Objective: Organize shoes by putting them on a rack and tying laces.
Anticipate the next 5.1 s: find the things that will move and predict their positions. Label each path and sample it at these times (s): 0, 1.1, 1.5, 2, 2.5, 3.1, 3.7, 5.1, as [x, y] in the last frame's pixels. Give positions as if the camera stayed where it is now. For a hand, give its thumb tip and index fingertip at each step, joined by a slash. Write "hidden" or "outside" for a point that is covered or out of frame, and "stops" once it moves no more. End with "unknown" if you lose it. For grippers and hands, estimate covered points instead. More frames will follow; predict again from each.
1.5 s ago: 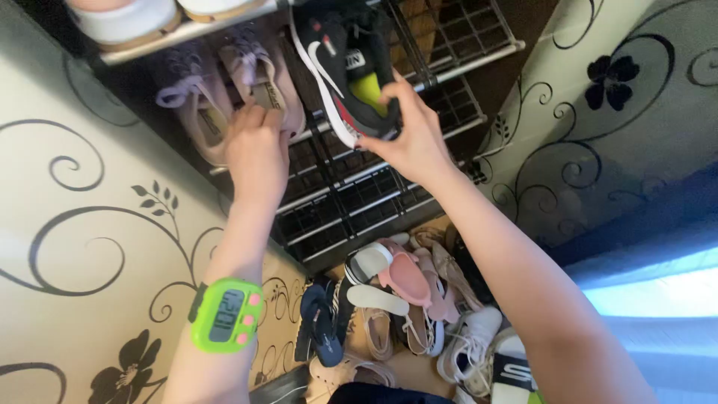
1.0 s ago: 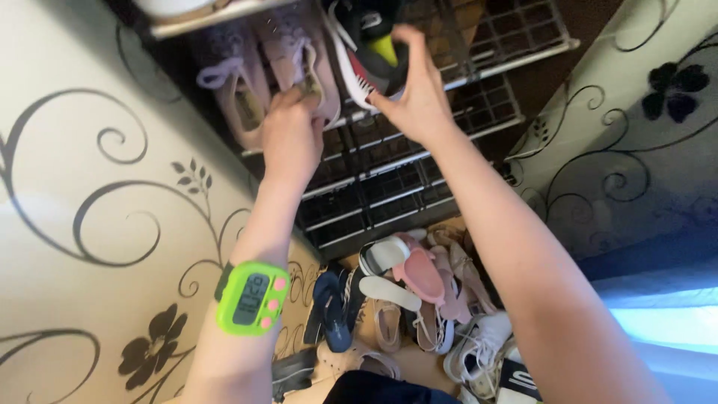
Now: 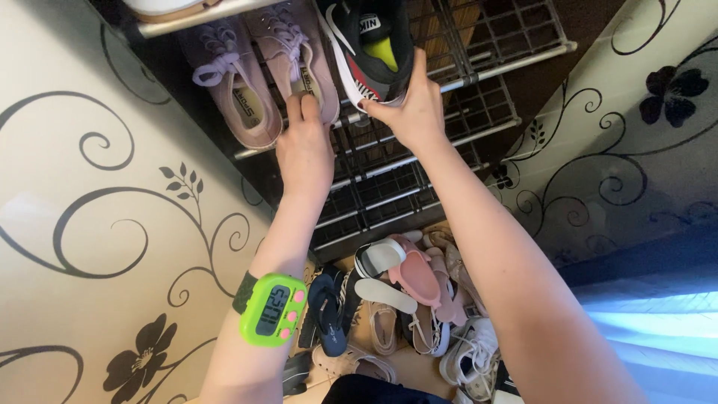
black Nike sneaker with white sole: [440, 337] [440, 337] [440, 337] [440, 337] [440, 337] [440, 337] [440, 337] [481, 389]
left hand: [324, 126]/[311, 102] [347, 289]/[337, 249] [345, 296]/[337, 256] [413, 335]/[411, 300] [413, 389]/[414, 350] [375, 401]/[376, 361] [377, 400]/[378, 360] [390, 386]/[387, 347]
right hand: [363, 103]/[408, 46] [609, 335]/[633, 314] [619, 349]/[635, 328] [547, 374]/[552, 350] outside/[504, 392] [421, 402]/[434, 364] [507, 366]/[514, 360] [512, 389]/[520, 394]

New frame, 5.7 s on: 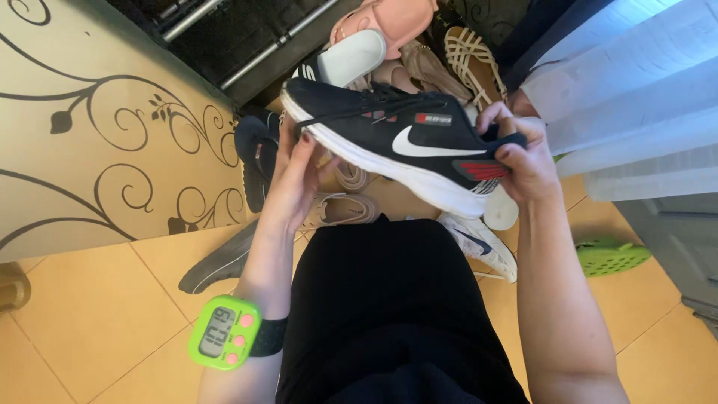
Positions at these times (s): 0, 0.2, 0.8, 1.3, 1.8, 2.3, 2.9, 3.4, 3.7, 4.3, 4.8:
black Nike sneaker with white sole: [398, 140] [377, 151] [342, 168] [349, 174] [360, 179] [322, 158] [311, 166] [317, 187] [328, 189] [314, 191] [316, 180]
left hand: [306, 134]/[298, 105] [329, 159]/[312, 127] [342, 191]/[286, 130] [366, 204]/[314, 154] [351, 220]/[318, 174] [332, 175]/[259, 131] [299, 175]/[268, 146] [291, 183]/[289, 161] [306, 180]/[304, 152] [286, 179]/[292, 163] [298, 182]/[294, 155]
right hand: [505, 152]/[511, 157] [476, 163]/[492, 166] [432, 118]/[434, 76] [379, 159]/[360, 128] [437, 123]/[456, 128] [406, 141]/[414, 105] [399, 169]/[398, 147] [380, 218]/[374, 206] [395, 194]/[367, 158] [442, 174]/[428, 158] [336, 205]/[333, 194]

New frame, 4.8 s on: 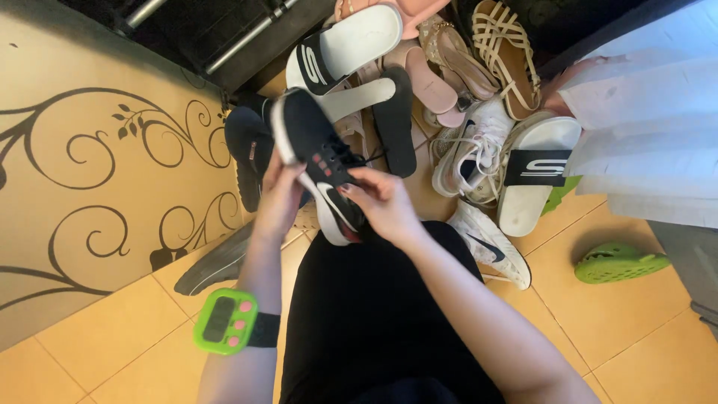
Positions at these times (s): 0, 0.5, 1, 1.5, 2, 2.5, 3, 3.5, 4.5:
black Nike sneaker with white sole: [320, 163] [346, 172] [344, 179] [344, 179] [342, 180] [343, 183] [342, 186] [342, 181] [344, 174]
left hand: [301, 168]/[295, 135] [337, 193]/[319, 176] [332, 204]/[320, 182] [317, 208]/[318, 193] [254, 201]/[258, 193] [238, 216]/[242, 206] [204, 235]/[207, 194] [273, 206]/[286, 189] [343, 204]/[341, 188]
right hand: [342, 194]/[339, 181] [369, 208]/[366, 199] [372, 197]/[371, 192] [370, 202]/[374, 198] [412, 182]/[414, 181] [460, 163]/[445, 153] [499, 130]/[485, 136] [388, 182]/[374, 173] [359, 192]/[357, 188]

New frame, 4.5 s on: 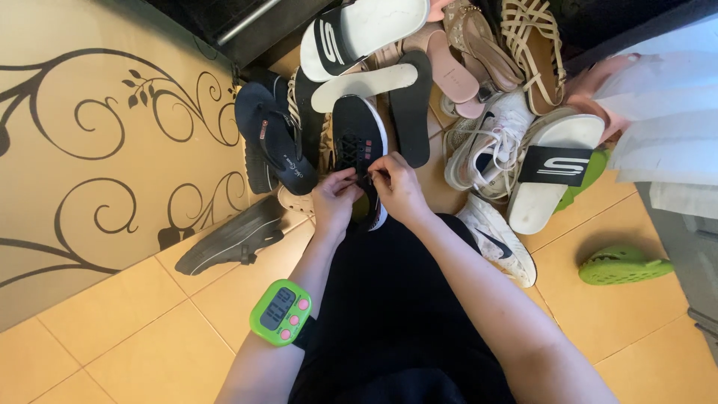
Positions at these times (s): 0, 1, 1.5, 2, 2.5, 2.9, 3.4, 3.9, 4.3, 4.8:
black Nike sneaker with white sole: [360, 155] [367, 161] [369, 160] [370, 155] [369, 155] [367, 157] [372, 164] [369, 159] [368, 162] [368, 155]
left hand: [357, 187]/[355, 170] [286, 258]/[289, 249] [250, 247]/[258, 246] [349, 197]/[345, 189] [354, 190]/[354, 184] [365, 188]/[359, 182] [361, 191]/[355, 182] [371, 195]/[363, 179] [368, 187]/[360, 174] [341, 169]/[339, 156]
right hand: [375, 174]/[374, 170] [391, 183]/[404, 171] [393, 181]/[403, 163] [372, 188]/[374, 182] [381, 200]/[373, 189] [379, 218]/[374, 213] [516, 118]/[504, 111] [385, 175]/[389, 172] [386, 169]/[392, 167] [451, 122]/[442, 135]

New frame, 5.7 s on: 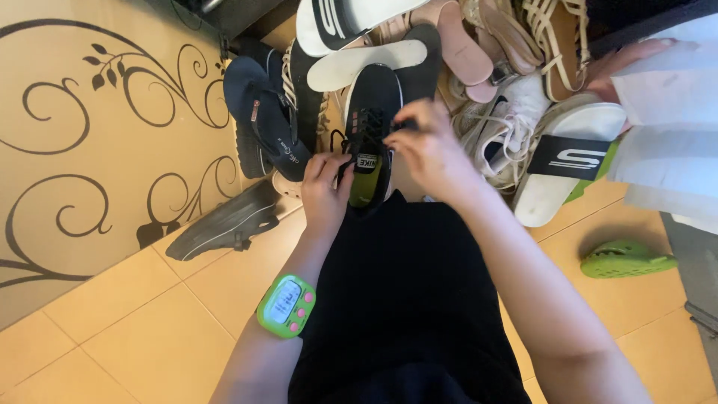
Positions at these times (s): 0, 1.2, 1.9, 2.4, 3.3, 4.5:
right hand: [398, 142]/[391, 136] [358, 171]/[357, 161] [351, 169]/[345, 159] [355, 172]/[344, 157] [358, 158]/[352, 151] [355, 161]/[357, 157]

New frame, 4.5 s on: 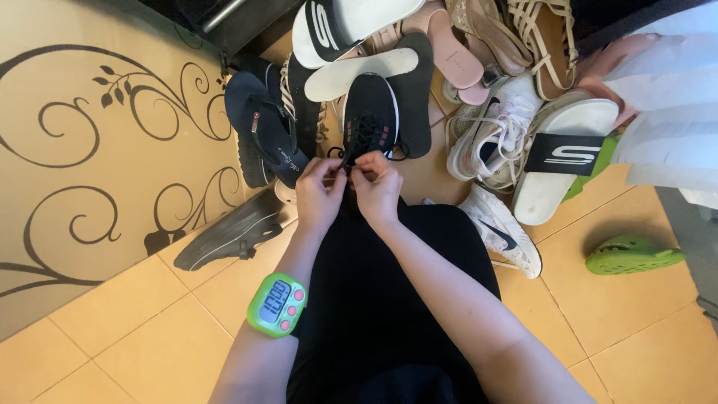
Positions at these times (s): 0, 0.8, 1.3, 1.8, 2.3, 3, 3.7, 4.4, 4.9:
black Nike sneaker with white sole: [369, 132] [369, 132] [365, 132] [361, 145] [359, 140] [362, 139] [361, 147] [357, 145] [357, 142]
left hand: [342, 169]/[341, 161] [338, 162]/[342, 157] [328, 169]/[329, 162] [341, 172]/[333, 174] [274, 150]/[278, 137] [354, 175]/[355, 171] [328, 190]/[309, 167] [316, 188]/[316, 180] [325, 169]/[327, 171]
right hand: [355, 167]/[357, 163] [353, 161]/[358, 157] [344, 165]/[343, 160] [305, 291]/[303, 286] [367, 180]/[378, 172] [364, 182]/[364, 163] [417, 133]/[413, 127] [434, 156]/[426, 143] [367, 172]/[372, 172]

